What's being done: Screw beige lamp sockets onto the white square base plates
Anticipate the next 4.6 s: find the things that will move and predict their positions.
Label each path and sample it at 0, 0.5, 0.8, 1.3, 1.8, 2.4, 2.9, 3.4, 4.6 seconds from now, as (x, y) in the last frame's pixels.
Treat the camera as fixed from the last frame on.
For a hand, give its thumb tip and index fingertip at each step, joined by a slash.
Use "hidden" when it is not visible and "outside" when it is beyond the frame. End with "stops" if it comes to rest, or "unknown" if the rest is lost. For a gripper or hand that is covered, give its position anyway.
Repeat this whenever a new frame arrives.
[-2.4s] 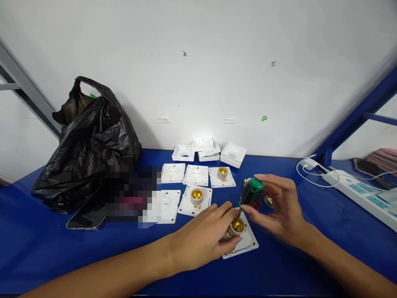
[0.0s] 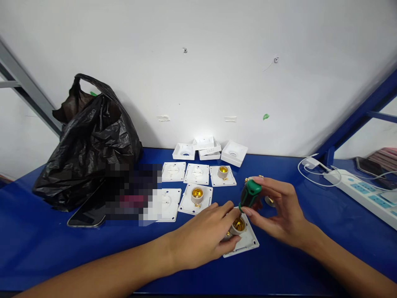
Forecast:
left hand: (239, 239)/(242, 224) (239, 239)/(242, 225) (239, 240)/(243, 224) (238, 240)/(242, 225) (238, 241)/(242, 225) (238, 241)/(240, 227) (239, 240)/(240, 227) (238, 240)/(239, 228) (239, 240)/(237, 231)

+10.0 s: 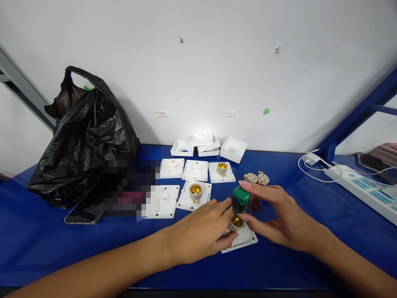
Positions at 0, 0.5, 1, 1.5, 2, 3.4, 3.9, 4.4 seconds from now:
green and black screwdriver: (239, 200) (239, 201) (239, 201) (239, 202) (237, 204) (233, 208) (232, 210) (231, 211)
left hand: (237, 237)/(240, 224) (236, 237)/(239, 225) (237, 237)/(238, 226) (236, 237)/(237, 229) (237, 235)/(236, 232) (235, 236)/(231, 237) (236, 236)/(237, 234) (236, 235)/(234, 237)
right hand: (248, 213)/(239, 183) (247, 213)/(238, 183) (246, 211)/(238, 183) (246, 211)/(235, 184) (243, 214)/(234, 185) (242, 218)/(225, 195) (242, 222)/(225, 198) (239, 221)/(223, 198)

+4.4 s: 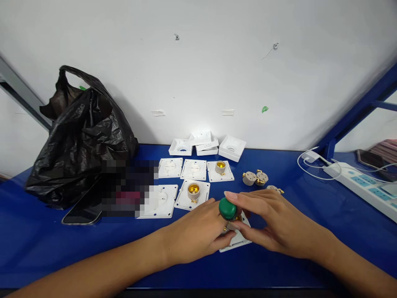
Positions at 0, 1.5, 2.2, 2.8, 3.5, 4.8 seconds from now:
green and black screwdriver: (228, 210) (210, 266) (246, 189) (251, 193) (251, 192) (246, 191)
white square base plate: (236, 236) (236, 244) (237, 231) stops
left hand: (234, 234)/(233, 236) (232, 253)/(243, 231) (238, 236)/(237, 223) (237, 238)/(238, 216) (237, 237)/(239, 216) (237, 237)/(242, 216)
right hand: (236, 221)/(220, 197) (223, 258)/(217, 243) (240, 209)/(241, 173) (243, 208)/(255, 176) (241, 203)/(257, 171) (239, 210)/(250, 174)

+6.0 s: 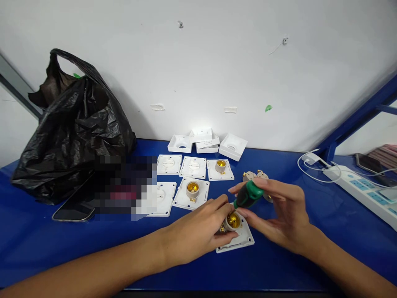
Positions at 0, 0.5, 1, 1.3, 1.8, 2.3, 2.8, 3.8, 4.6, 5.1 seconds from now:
green and black screwdriver: (247, 196) (248, 188) (245, 185) (246, 188) (246, 196) (247, 186) (270, 185) (254, 170) (250, 170) (281, 164)
left hand: (237, 237)/(238, 222) (237, 236)/(239, 218) (237, 235)/(239, 218) (237, 236)/(238, 220) (236, 237)/(236, 222) (238, 237)/(238, 220) (239, 238)/(238, 223) (236, 244)/(248, 213) (241, 248)/(226, 225) (238, 243)/(231, 225)
right hand: (238, 212)/(257, 183) (238, 203)/(256, 170) (238, 202)/(251, 170) (238, 205)/(252, 174) (237, 211)/(253, 181) (238, 203)/(254, 169) (252, 196)/(287, 170) (245, 177)/(252, 153) (243, 179)/(248, 155) (262, 171)/(295, 145)

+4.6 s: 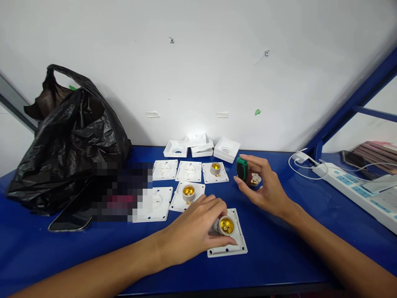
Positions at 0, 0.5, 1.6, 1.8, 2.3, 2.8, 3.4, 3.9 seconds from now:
green and black screwdriver: (242, 171) (267, 164) (247, 185) (245, 184) (243, 190) (241, 189) stops
left hand: (237, 247)/(222, 225) (235, 243)/(227, 226) (238, 246)/(226, 224) (238, 246)/(227, 224) (238, 245)/(230, 221) stops
right hand: (236, 180)/(239, 157) (252, 171)/(277, 147) (235, 197)/(255, 168) (233, 197)/(250, 167) (233, 204)/(251, 175) (229, 210)/(249, 175) (229, 210)/(247, 174) (232, 210)/(248, 176)

